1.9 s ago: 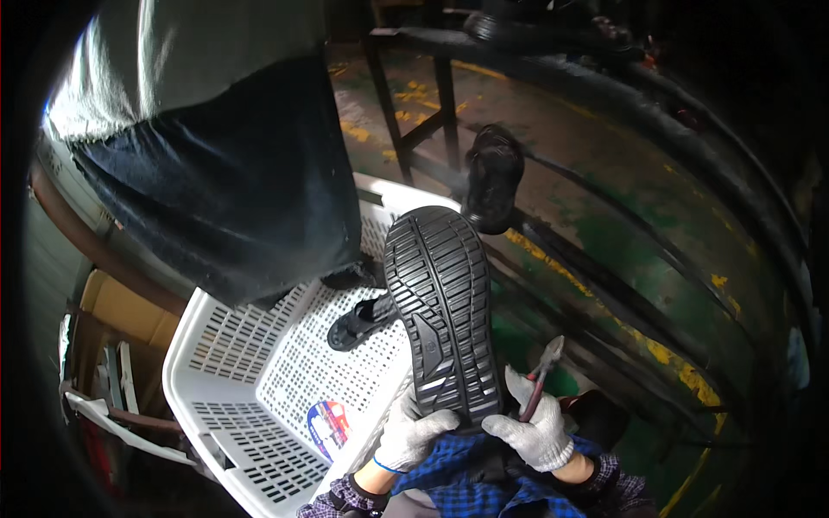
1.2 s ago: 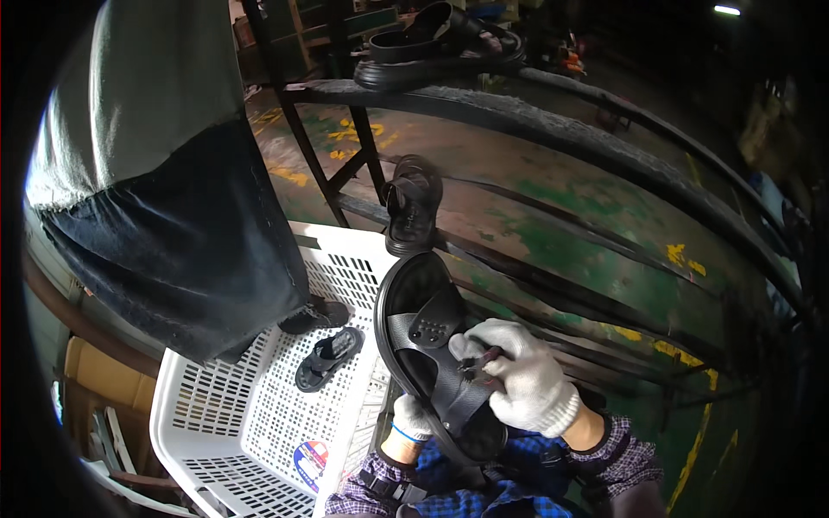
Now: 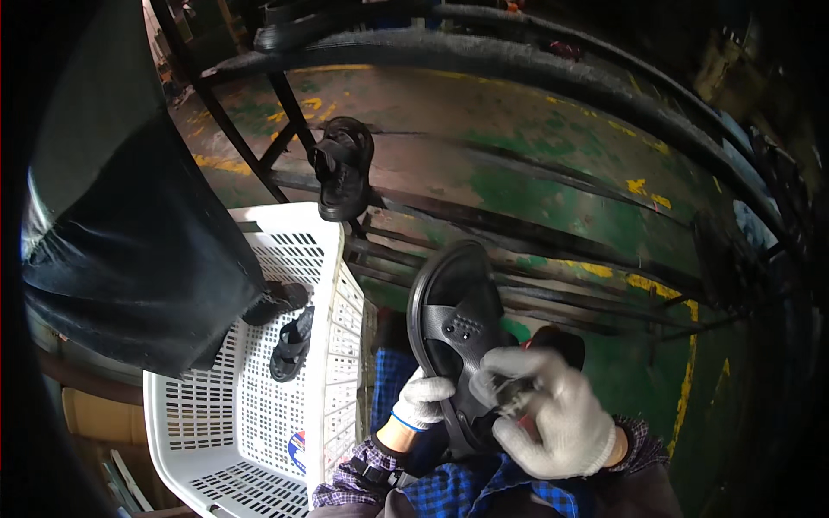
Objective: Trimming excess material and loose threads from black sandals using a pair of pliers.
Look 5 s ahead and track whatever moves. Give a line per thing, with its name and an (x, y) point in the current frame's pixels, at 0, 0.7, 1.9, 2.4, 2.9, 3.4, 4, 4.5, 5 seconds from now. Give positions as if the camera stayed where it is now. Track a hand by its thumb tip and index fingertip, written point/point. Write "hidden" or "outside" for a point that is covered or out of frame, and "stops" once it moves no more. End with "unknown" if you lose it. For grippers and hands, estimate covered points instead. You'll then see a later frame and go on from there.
red-handled cutting pliers: (516, 396) (454, 379) (467, 349) (455, 357) (471, 349) hidden hidden hidden hidden
black sandal: (460, 343) (458, 346) (458, 357) (457, 356) (455, 360) (528, 358) hidden hidden hidden
left hand: (445, 387)/(455, 356) (446, 409)/(461, 373) (440, 355)/(438, 346) (448, 356)/(439, 351) (444, 357)/(443, 352) (505, 336)/(513, 331) (588, 332)/(592, 316) (362, 262)/(378, 255) (259, 388)/(244, 385)
right hand: (491, 428)/(497, 404) (474, 399)/(475, 381) (489, 362)/(493, 343) (488, 367)/(496, 352) (500, 374)/(496, 355) (557, 427)/(564, 390) unknown

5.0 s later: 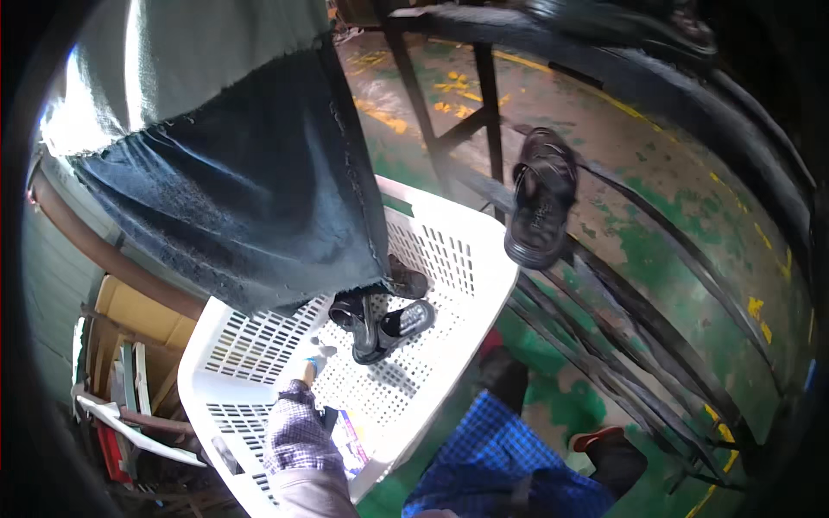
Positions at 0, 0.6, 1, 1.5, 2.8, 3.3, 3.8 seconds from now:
red-handled cutting pliers: hidden (605, 402) (603, 415) (598, 442) (539, 465) (546, 468) hidden
black sandal: (352, 319) (348, 330) (452, 380) (516, 465) (477, 447) (525, 457) (570, 436)
left hand: (333, 347)/(320, 336) (352, 347)/(352, 336) (448, 462)/(449, 426) (457, 497)/(467, 467) (488, 445)/(513, 436) (506, 456)/(532, 438) (567, 449)/(569, 404)

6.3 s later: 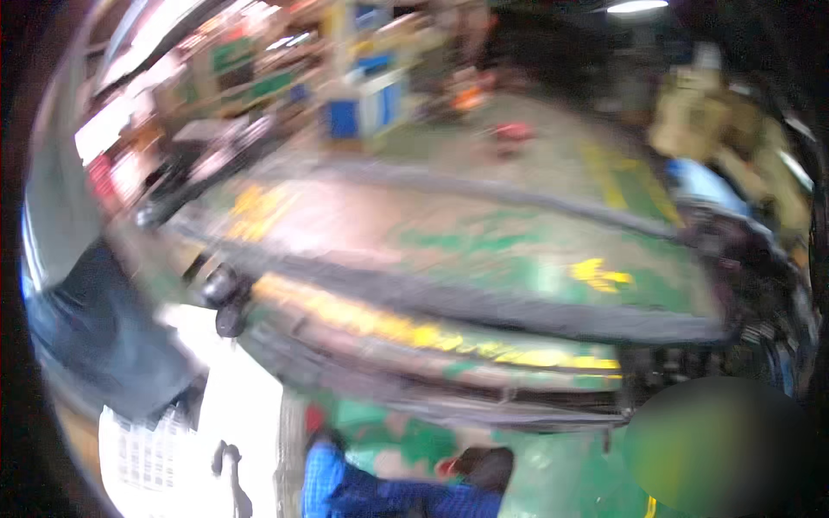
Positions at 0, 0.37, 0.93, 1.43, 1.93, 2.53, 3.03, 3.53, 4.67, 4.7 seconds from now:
red-handled cutting pliers: hidden hidden hidden (238, 435) hidden hidden hidden hidden (296, 338) (294, 341)
black sandal: (176, 406) (176, 406) (183, 399) (134, 376) (349, 441) (333, 460) (274, 445) (210, 401) (227, 276) (227, 276)
left hand: (227, 447)/(221, 438) (198, 457)/(186, 452) (190, 421)/(191, 422) (182, 437)/(179, 424) (295, 507)/(308, 507) (319, 498)/(323, 465) (281, 465)/(300, 450) (205, 415)/(218, 400) (212, 421)/(216, 432) (223, 433)/(228, 448)
right hand: (793, 324)/(799, 323) (599, 477)/(592, 479) (395, 432)/(400, 427) (223, 465)/(225, 429) (373, 458)/(349, 456) (370, 489)/(346, 486) (329, 498)/(302, 483) (262, 455)/(263, 430) (291, 342)/(294, 319) (289, 349)/(293, 326)

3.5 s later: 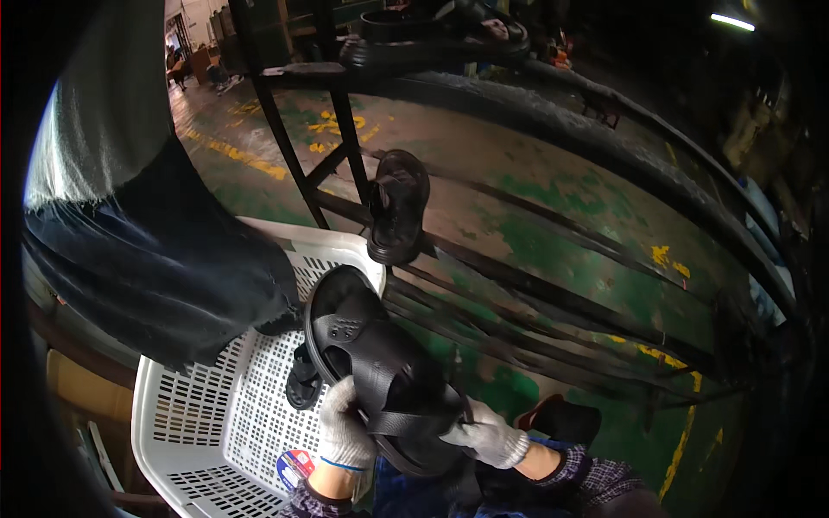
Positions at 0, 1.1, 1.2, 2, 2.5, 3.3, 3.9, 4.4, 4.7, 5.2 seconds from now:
red-handled cutting pliers: hidden (488, 274) (483, 278) (450, 345) (487, 365) (527, 383) (602, 415) (527, 409) hidden hidden
black sandal: (382, 369) (370, 183) stops
black sandal: (304, 378) (309, 363) (310, 366) (232, 360) (547, 403) (477, 432) (440, 393) (457, 375) (508, 346) (534, 234)
left hand: (354, 387)/(366, 359) (289, 366)/(289, 379) (300, 380)/(301, 396) (221, 413)/(230, 408) (483, 488)/(472, 440) (437, 456)/(485, 425) (419, 396)/(443, 377) (433, 395)/(468, 352) (495, 336)/(512, 331) (274, 337)/(263, 336)
right hand: (440, 432)/(434, 396) (479, 278)/(475, 250) (475, 288)/(472, 258) (418, 390)/(409, 343) (547, 373)/(523, 370) (497, 417)/(505, 388) (556, 449)/(553, 409) (507, 417)/(515, 399) (533, 395)/(520, 380) (569, 256)/(567, 250)

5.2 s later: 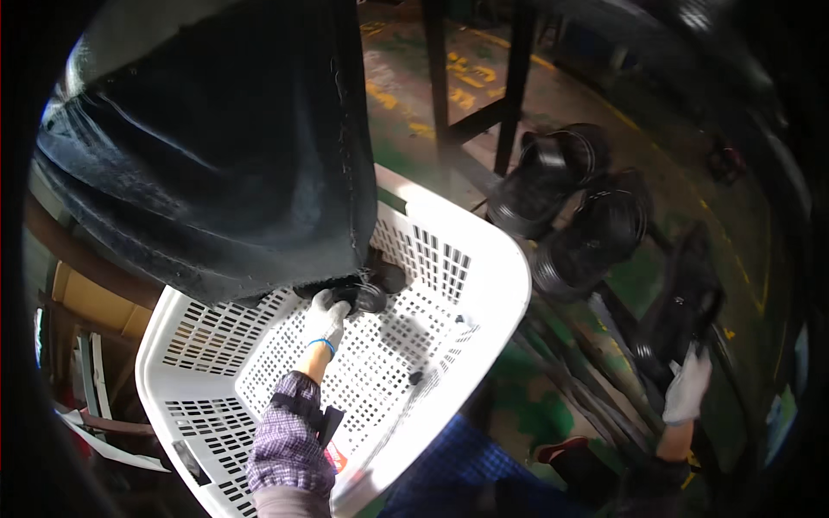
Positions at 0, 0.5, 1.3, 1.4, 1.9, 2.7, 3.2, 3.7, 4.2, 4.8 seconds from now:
red-handled cutting pliers: hidden hidden (718, 417) (655, 461) hidden hidden (637, 512) (636, 516) hidden hidden
black sandal: (679, 308) (684, 310) (722, 351) stops
black sandal: (343, 295) (317, 322) (571, 445) (630, 461) (661, 492) (674, 490) (589, 475) (520, 439) hidden hidden
black sandal: (746, 73) (746, 73) (746, 73) (746, 73) (746, 73) (746, 73) (746, 73) (746, 73) (746, 73) (766, 72)
left hand: (343, 300)/(328, 291) (290, 339)/(287, 332) (504, 468)/(517, 418) (569, 479)/(616, 440) outside outside/(558, 511) (529, 467)/(576, 457) (493, 471)/(514, 442) (755, 239)/(695, 63) (714, 131)/(752, 60)
right hand: (694, 346)/(693, 335) (691, 352)/(687, 334) (698, 416)/(701, 389) (595, 486)/(650, 446) (641, 511)/(621, 508) (657, 503)/(637, 493) outside/(638, 490) outside/(613, 504) unknown

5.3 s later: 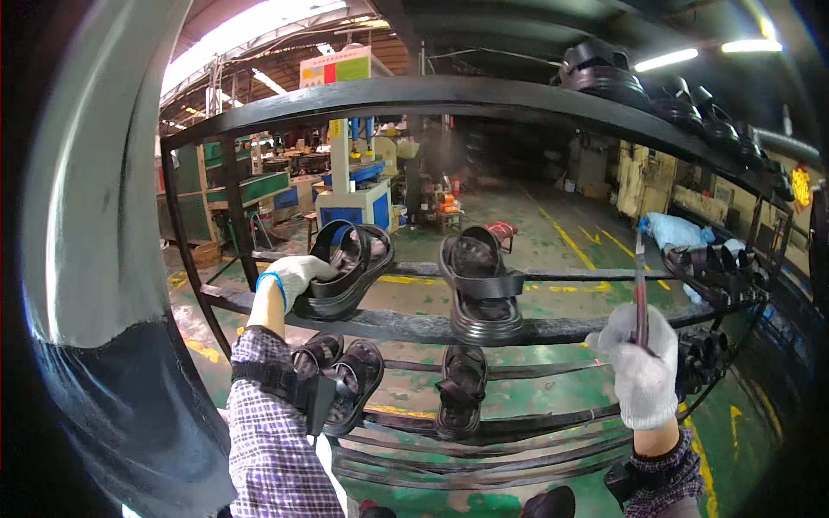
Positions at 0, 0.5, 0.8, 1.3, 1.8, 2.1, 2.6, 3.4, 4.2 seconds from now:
red-handled cutting pliers: (640, 298) (550, 382) (469, 417) (495, 406) (545, 447) (528, 454) (338, 494) (307, 487) outside
black sandal: (345, 269) (321, 367) (371, 433) (395, 443) (347, 372) (338, 272) hidden hidden (348, 271)
black sandal: (265, 485) (265, 485) (265, 485) (265, 485) (265, 485) (265, 485) (265, 485) (272, 512) outside
left hand: (329, 265)/(329, 275) (343, 467)/(334, 443) (376, 517)/(358, 500) (417, 513)/(390, 496) (358, 438)/(344, 419) (312, 272)/(314, 272) outside outside outside
right hand: (614, 350)/(616, 321) (486, 423)/(490, 387) (432, 431)/(441, 415) (467, 450)/(469, 435) (503, 486)/(513, 480) (498, 493)/(499, 485) (343, 504)/(336, 494) (315, 492)/(312, 485) outside

